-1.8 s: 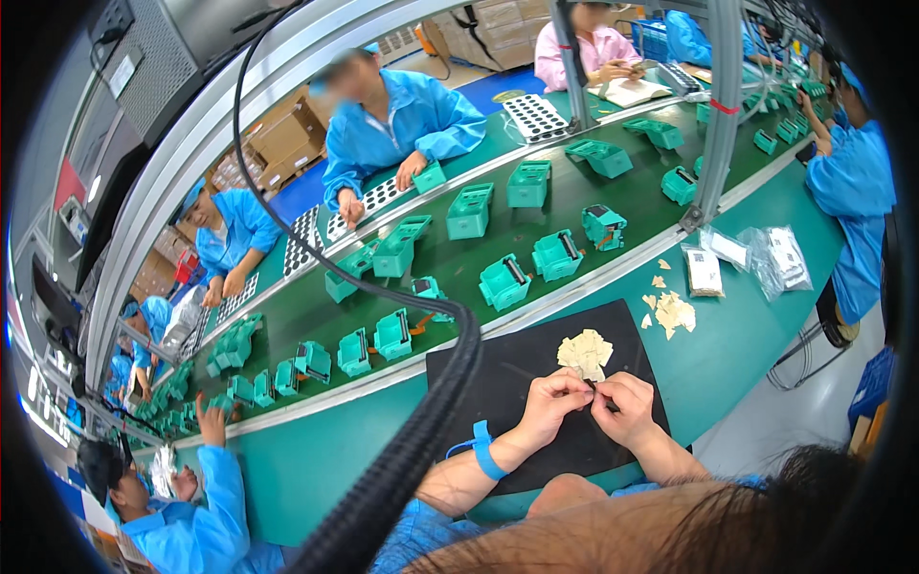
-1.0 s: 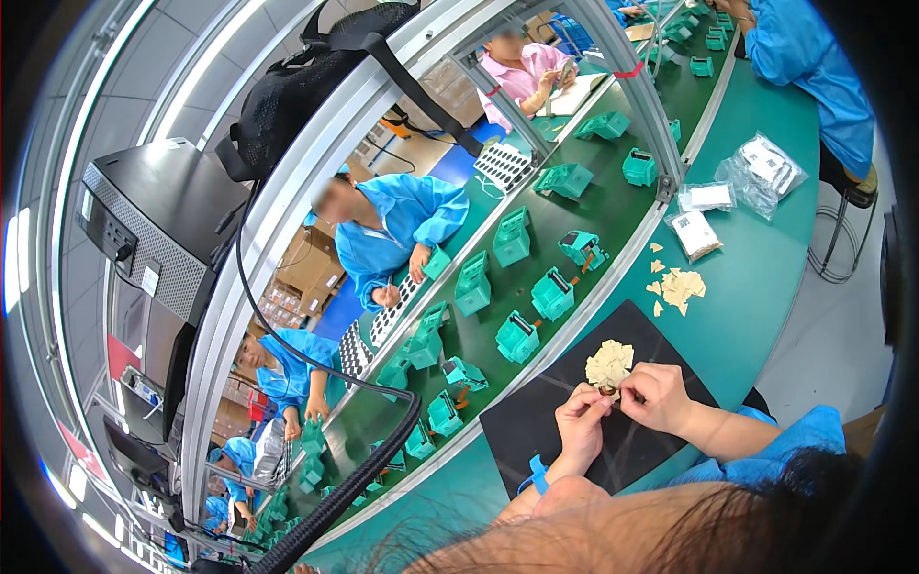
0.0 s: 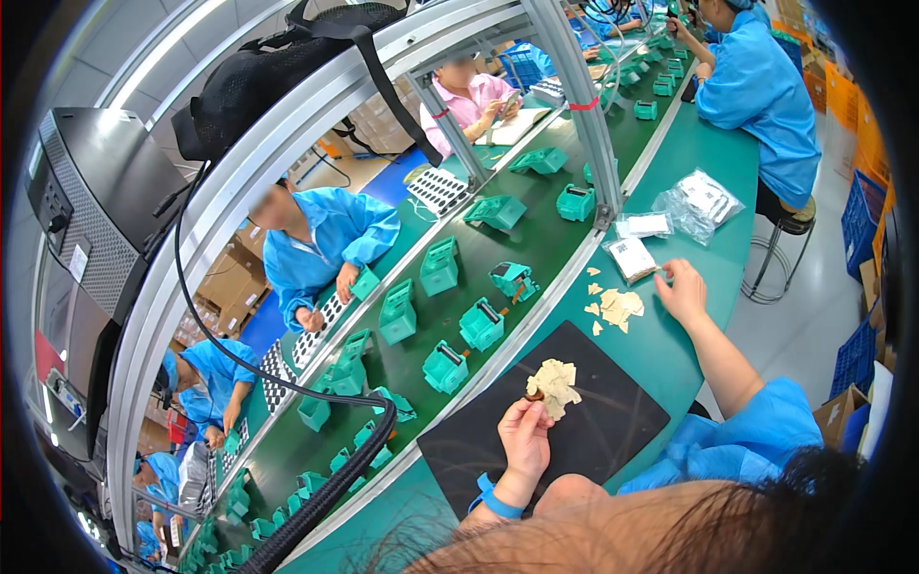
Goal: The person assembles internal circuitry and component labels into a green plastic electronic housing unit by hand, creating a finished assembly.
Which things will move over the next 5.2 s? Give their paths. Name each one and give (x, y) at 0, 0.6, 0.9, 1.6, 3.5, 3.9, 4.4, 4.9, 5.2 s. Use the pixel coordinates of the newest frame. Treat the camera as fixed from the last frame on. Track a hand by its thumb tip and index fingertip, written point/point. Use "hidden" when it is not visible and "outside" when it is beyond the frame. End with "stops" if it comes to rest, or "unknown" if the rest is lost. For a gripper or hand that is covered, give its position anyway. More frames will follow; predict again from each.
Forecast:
black component with orange ribbon cable: (536, 396) (546, 392) (554, 383) (571, 369) (579, 383) (574, 384) (568, 388) (563, 379) (580, 373)
green plastic housing: (576, 202) (576, 202) (576, 202) (576, 202) (576, 202) (560, 219) (578, 209) stops
left hand: (536, 404)/(534, 408) (547, 399)/(545, 404) (555, 395)/(555, 396) (572, 383)/(582, 384) (589, 392)/(589, 402) (582, 392)/(591, 386) (573, 396)/(596, 387) (571, 388)/(596, 380) (581, 385)/(595, 377)
right hand: (661, 277)/(667, 270) (684, 266)/(683, 264) (683, 263)/(681, 262) (689, 253)/(688, 252) (629, 351)/(618, 335) (569, 235)/(565, 226) (586, 339)/(576, 320) stops

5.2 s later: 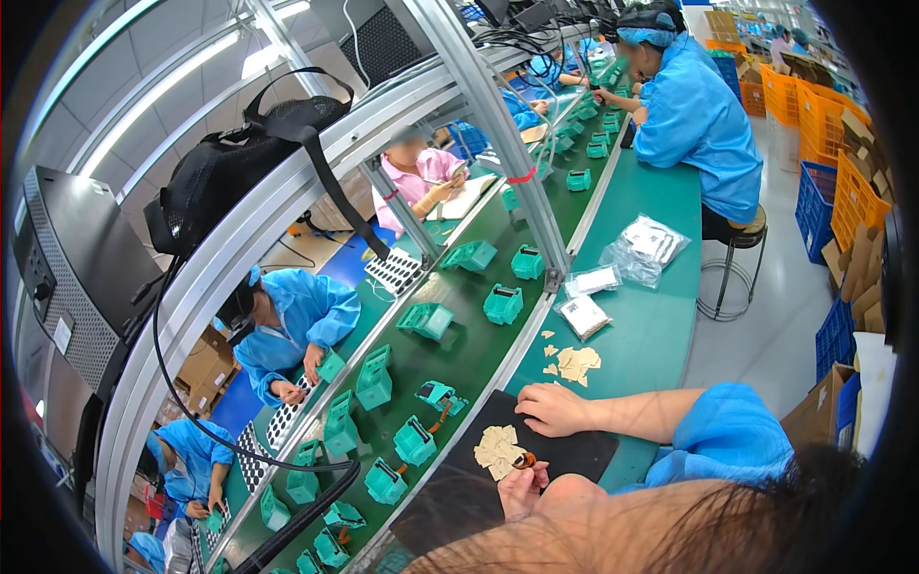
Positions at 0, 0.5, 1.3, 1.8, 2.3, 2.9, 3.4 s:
right hand: (530, 422)/(521, 412) (528, 411)/(518, 401) (548, 388)/(563, 387) (544, 392)/(563, 393) (542, 396)/(557, 394) (545, 395)/(550, 392) (550, 388)/(550, 385)

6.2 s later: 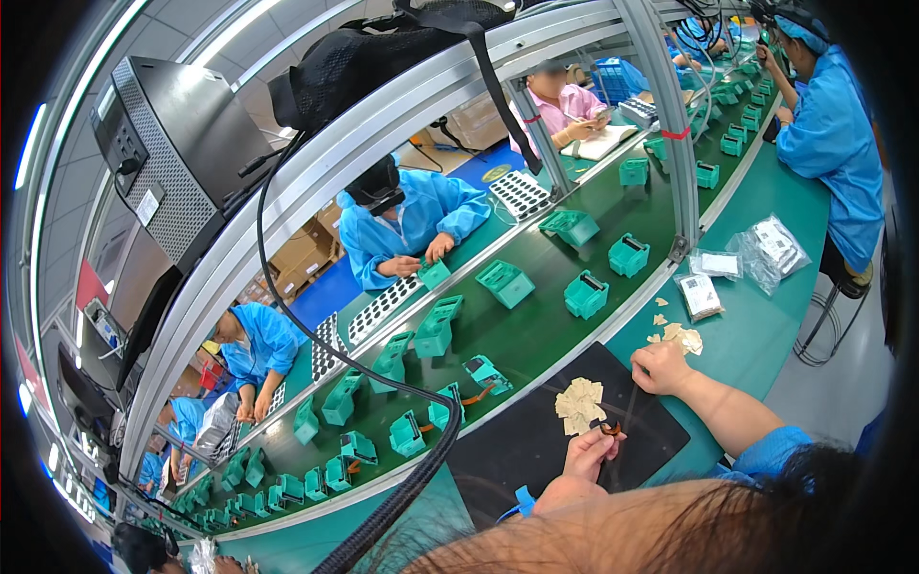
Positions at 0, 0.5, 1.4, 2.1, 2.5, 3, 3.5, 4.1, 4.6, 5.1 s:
black component with orange ribbon cable: (607, 429) (609, 426) (610, 423) (612, 424) (613, 422) (602, 431) (596, 478) (592, 466) (583, 443) (603, 452)
green plastic housing: (707, 175) (707, 175) (707, 175) (707, 175) (707, 175) (707, 175) (706, 179) (705, 182) (603, 452) (609, 454)
left hand: (606, 440)/(620, 435) (607, 438)/(621, 433) (610, 435)/(624, 430) (611, 436)/(624, 431) (612, 433)/(626, 430) (600, 444)/(614, 437) (590, 522)/(594, 521) (612, 442)/(621, 440) (577, 449)/(571, 433) (618, 464)/(607, 434)
right hand: (637, 366)/(640, 365) (637, 364)/(641, 364) (640, 363)/(643, 362) (640, 363)/(644, 362) (644, 358)/(646, 357) (731, 211)/(734, 210) (704, 202)/(706, 192) (728, 200)/(734, 187) (621, 432)/(613, 428) (637, 459)/(630, 453)

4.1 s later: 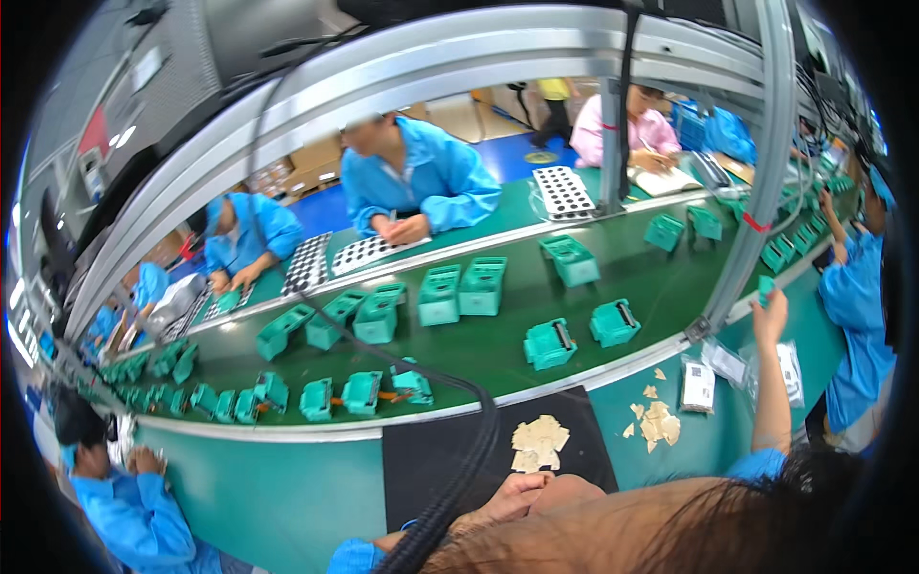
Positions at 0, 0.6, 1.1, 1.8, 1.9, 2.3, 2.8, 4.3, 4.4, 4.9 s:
black component with orange ribbon cable: (513, 501) (516, 490) (533, 506) (555, 526) (563, 526) (563, 526) (566, 525) stops
green plastic housing: (765, 290) (535, 520) (533, 523) (549, 492) (554, 490) (549, 483) (556, 482) (564, 480) stops
left hand: (545, 493)/(553, 494) (509, 493)/(509, 475) (542, 524)/(546, 492) (547, 531)/(558, 502) (550, 531)/(560, 500) (551, 532)/(558, 500) (552, 532)/(560, 497) (558, 525)/(563, 497) (558, 525)/(563, 497) (557, 526)/(568, 491)
right hand: (756, 301)/(767, 292) (558, 489)/(551, 480) (563, 529)/(558, 519) (584, 482)/(587, 479) stops

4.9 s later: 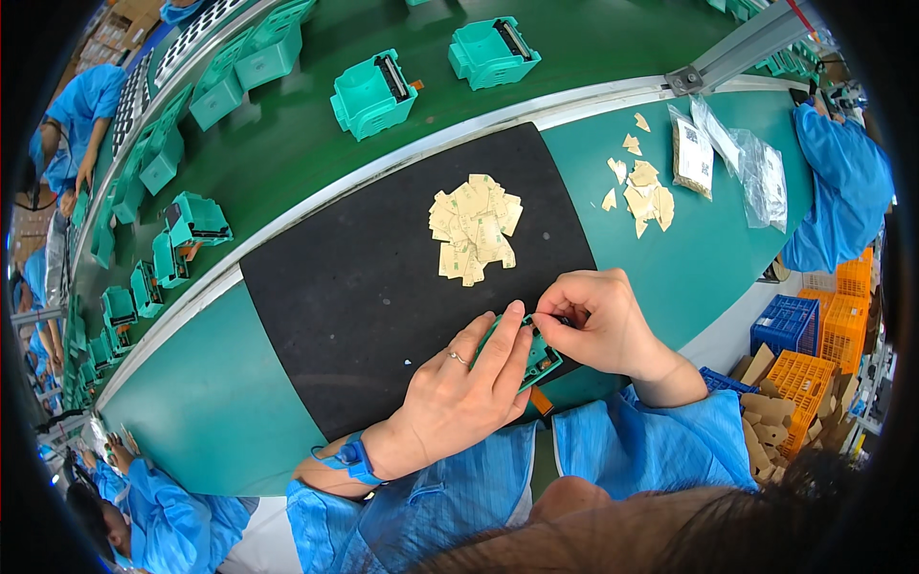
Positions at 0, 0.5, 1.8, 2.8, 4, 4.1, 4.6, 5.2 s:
black component with orange ribbon cable: (537, 382) (538, 386) (570, 406) (569, 404) hidden hidden (565, 388) (579, 385)
green plastic housing: (533, 354) (532, 358) (567, 392) (566, 389) (547, 362) (531, 359) (561, 371) (579, 371)
left hand: (515, 383)/(523, 331) (515, 383)/(520, 329) (497, 382)/(491, 395) (499, 386)/(491, 398) (498, 370)/(510, 364) (496, 370)/(509, 367) (498, 368)/(503, 362) (501, 383)/(505, 375)
right hand: (544, 322)/(550, 317) (539, 317)/(541, 315) (554, 375)/(574, 360) (549, 366)/(567, 359) (529, 398)/(535, 409) (546, 392)/(563, 396) (554, 361)/(571, 344) (555, 364)/(573, 343)

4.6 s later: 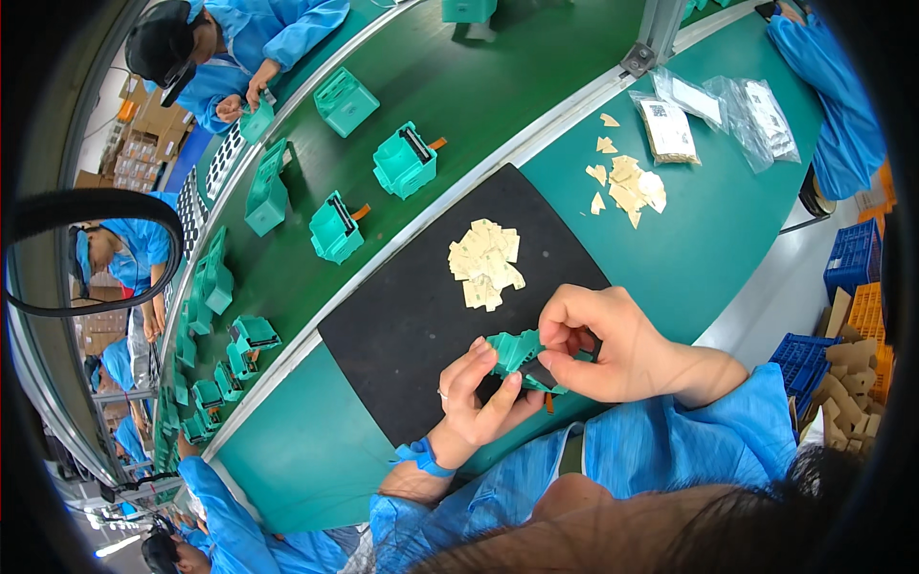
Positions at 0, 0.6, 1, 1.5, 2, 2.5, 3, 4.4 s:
black component with orange ribbon cable: (537, 375) (544, 366) (548, 363) (549, 355) (550, 351) (545, 344) (527, 334) (513, 83)
green plastic housing: (527, 360) (536, 357) (540, 353) (541, 347) (541, 344) (538, 338) (524, 328) (512, 70)
left hand: (533, 379)/(523, 370) (537, 391)/(524, 380) (541, 396)/(525, 383) (542, 390)/(528, 377) (540, 387)/(527, 372) (539, 368)/(528, 362) (524, 346)/(507, 335) (536, 321)/(525, 296)
right hand: (549, 358)/(558, 340) (551, 360)/(561, 339) (553, 363)/(564, 339) (553, 358)/(567, 335) (549, 358)/(565, 330) (535, 391)/(510, 313) (532, 367)/(513, 295) (532, 264)/(533, 256)

